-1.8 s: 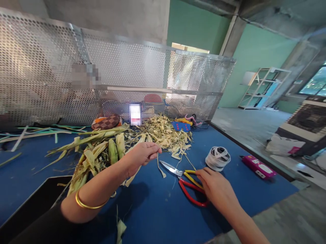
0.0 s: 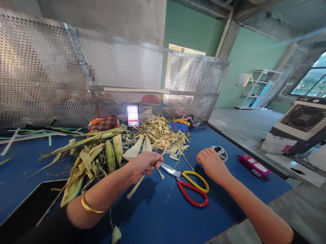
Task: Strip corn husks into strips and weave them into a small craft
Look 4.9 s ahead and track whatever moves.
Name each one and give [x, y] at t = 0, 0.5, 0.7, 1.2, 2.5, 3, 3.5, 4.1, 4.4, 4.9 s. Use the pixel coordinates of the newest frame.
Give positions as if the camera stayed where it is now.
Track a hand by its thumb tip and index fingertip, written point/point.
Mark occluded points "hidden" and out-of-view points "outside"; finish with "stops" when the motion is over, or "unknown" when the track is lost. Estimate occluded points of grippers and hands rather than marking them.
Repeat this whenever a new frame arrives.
bundle of corn husk strips: [143, 178] [143, 178] [143, 178] [143, 179] [145, 181] [145, 182] [146, 183] [150, 187] [143, 180] [139, 174]
spool of white thread: [218, 155] [218, 155] [218, 155] [218, 155] [218, 155] [215, 153] [213, 157] [207, 156] [207, 156] [204, 154]
length of thin white thread: hidden hidden hidden hidden hidden hidden [188, 162] [179, 164] [172, 160] [172, 155]
left hand: [163, 157]/[162, 161] [164, 157]/[162, 162] [165, 158]/[162, 162] [165, 160]/[162, 162] [167, 162]/[164, 166] [167, 162]/[164, 165] [167, 164]/[165, 167] [168, 168]/[166, 172] [162, 162]/[158, 165] [156, 156]/[154, 159]
right hand: [201, 158]/[199, 162] [204, 164]/[199, 165] [204, 164]/[201, 168] [203, 162]/[200, 168] [199, 164]/[198, 165] [200, 161]/[200, 165] [181, 171]/[181, 176] [151, 201]/[153, 203] [183, 160]/[185, 156] [202, 153]/[207, 143]

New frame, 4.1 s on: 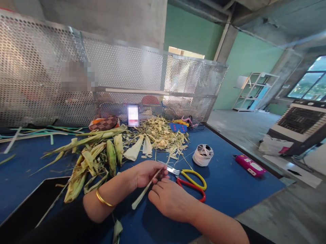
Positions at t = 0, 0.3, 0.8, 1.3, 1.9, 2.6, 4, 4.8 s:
bundle of corn husk strips: [150, 184] [143, 178] [139, 172] [139, 173] [140, 172] [130, 169] [140, 169] [145, 166]
red and yellow handled scissors: [184, 178] [184, 178] [184, 178] [186, 182] [195, 187] [185, 176] [183, 169] [183, 169]
length of thin white thread: [178, 163] [171, 158] [171, 154] [169, 155] [167, 155] [155, 150] [163, 147] [164, 158]
left hand: [168, 166]/[165, 169] [161, 160]/[158, 163] [156, 154]/[154, 157] [157, 154]/[154, 157] [158, 153]/[155, 156] [155, 148]/[151, 153] [160, 152]/[159, 155] [158, 164]/[159, 171]
right hand: [151, 197]/[152, 199] [182, 158]/[183, 155] [200, 152]/[205, 143] [203, 192]/[188, 169] [201, 184]/[188, 184] [189, 180]/[184, 173] [166, 141]/[170, 149] [165, 151]/[169, 157]

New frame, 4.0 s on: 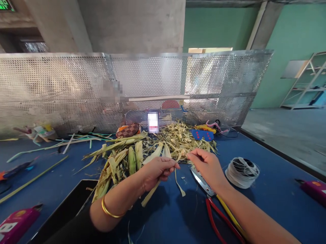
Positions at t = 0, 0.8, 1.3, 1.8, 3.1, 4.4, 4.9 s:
bundle of corn husk strips: [157, 185] [163, 181] [161, 162] [178, 164] [159, 169] [159, 178] [164, 186]
length of thin white thread: [183, 160] [185, 174] [175, 164] [179, 166] [179, 170] [178, 167] [179, 166]
left hand: [179, 167]/[178, 170] [178, 181]/[179, 191] [171, 159]/[173, 165] [177, 163]/[179, 171] [172, 173]/[174, 179] [178, 164]/[178, 169] [179, 166]/[180, 170]
right hand: [187, 153]/[192, 163] [185, 167]/[191, 174] [176, 172]/[179, 181] [181, 165]/[184, 169] [180, 172]/[184, 180] [177, 167]/[179, 170] [182, 168]/[181, 168]

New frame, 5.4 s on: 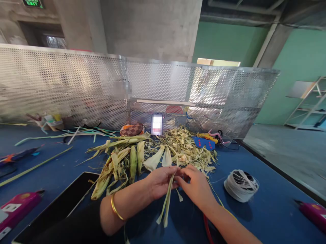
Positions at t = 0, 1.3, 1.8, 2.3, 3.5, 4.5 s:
bundle of corn husk strips: [169, 191] [165, 206] [161, 203] [162, 202] [164, 203] [166, 201]
left hand: [178, 169]/[181, 170] [176, 180]/[180, 186] [177, 176]/[178, 181] [176, 169]/[175, 173] [180, 180]/[178, 184] [181, 180]/[179, 185]
right hand: [178, 177]/[178, 179] [180, 179]/[182, 185] [181, 178]/[179, 179] [178, 179]/[175, 170] [179, 174]/[180, 179] [186, 168]/[184, 169]

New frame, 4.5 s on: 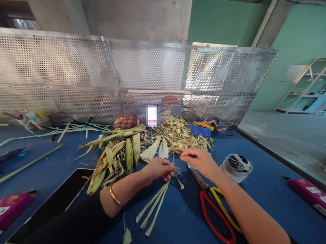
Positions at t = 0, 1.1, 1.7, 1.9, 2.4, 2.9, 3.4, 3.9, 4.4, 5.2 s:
bundle of corn husk strips: [163, 190] [163, 188] [165, 187] [164, 188] [162, 179] [162, 182] [164, 181] [162, 178] [159, 181] [162, 192]
length of thin white thread: [178, 165] [175, 169] [176, 167] [176, 167] [174, 165] [174, 163] [174, 161] [173, 160] [171, 162] [175, 163]
left hand: [178, 169]/[176, 173] [176, 166]/[174, 169] [177, 168]/[174, 166] [178, 168]/[174, 166] [173, 166]/[174, 165] [172, 163]/[175, 165] [172, 161]/[173, 163] [168, 160]/[167, 166] [171, 155]/[168, 160] [177, 162]/[173, 166]
right hand: [182, 157]/[180, 158] [175, 169]/[177, 172] [176, 169]/[170, 157] [175, 170]/[171, 162] [176, 168]/[174, 160] [172, 166]/[171, 166] [174, 162]/[174, 165] [179, 159]/[179, 163] [175, 159]/[175, 163] [175, 161]/[177, 166]

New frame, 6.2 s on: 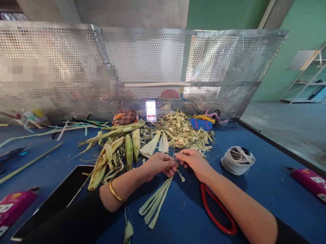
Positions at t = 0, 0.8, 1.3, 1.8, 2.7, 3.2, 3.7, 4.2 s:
bundle of corn husk strips: [164, 190] [162, 188] [164, 184] [164, 183] [163, 176] [163, 177] [164, 176] [164, 174]
length of thin white thread: [176, 160] [177, 161] [176, 162] [177, 159] [175, 156] [174, 156] [175, 156] [174, 153]
left hand: [180, 164]/[178, 167] [178, 160]/[175, 164] [177, 161]/[177, 161] [178, 161]/[174, 160] [175, 158]/[176, 155] [172, 155]/[173, 157] [174, 155]/[173, 158] [171, 151]/[171, 154]
right hand: [175, 154]/[177, 161] [177, 161]/[179, 165] [177, 165]/[180, 170] [179, 159]/[175, 153] [176, 159]/[173, 153] [175, 157]/[171, 154] [173, 158]/[172, 160] [177, 154]/[177, 157]

